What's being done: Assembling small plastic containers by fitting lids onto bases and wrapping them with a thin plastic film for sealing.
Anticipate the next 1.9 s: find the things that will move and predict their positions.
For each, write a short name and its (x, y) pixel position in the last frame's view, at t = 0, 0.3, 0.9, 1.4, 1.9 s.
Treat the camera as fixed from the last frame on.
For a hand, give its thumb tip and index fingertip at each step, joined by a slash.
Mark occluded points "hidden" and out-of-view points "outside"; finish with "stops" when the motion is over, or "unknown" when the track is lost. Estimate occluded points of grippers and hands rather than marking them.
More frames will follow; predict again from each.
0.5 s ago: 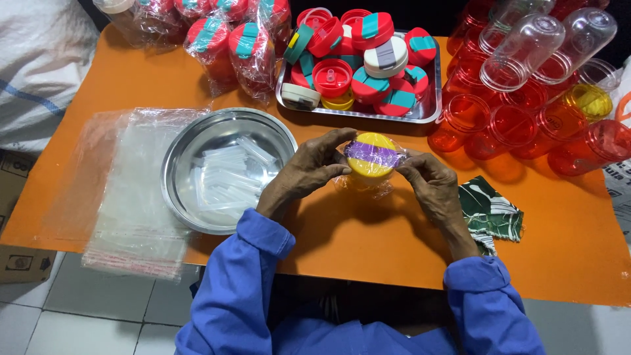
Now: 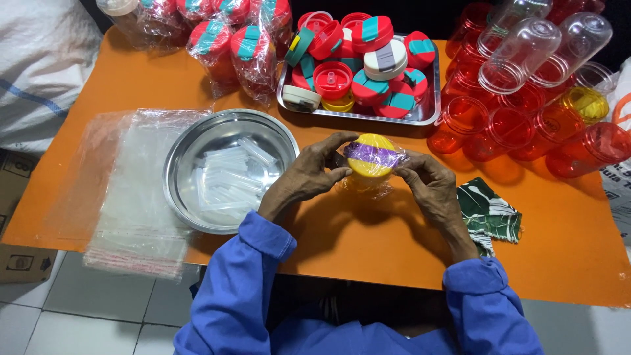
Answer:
left hand: (351, 168)/(359, 130) (373, 163)/(357, 125) (383, 187)/(369, 131) (379, 185)/(366, 129) (377, 187)/(362, 133)
right hand: (397, 168)/(400, 168) (397, 166)/(400, 165) (400, 166)/(402, 166) (373, 195)/(395, 124) (387, 176)/(377, 143)

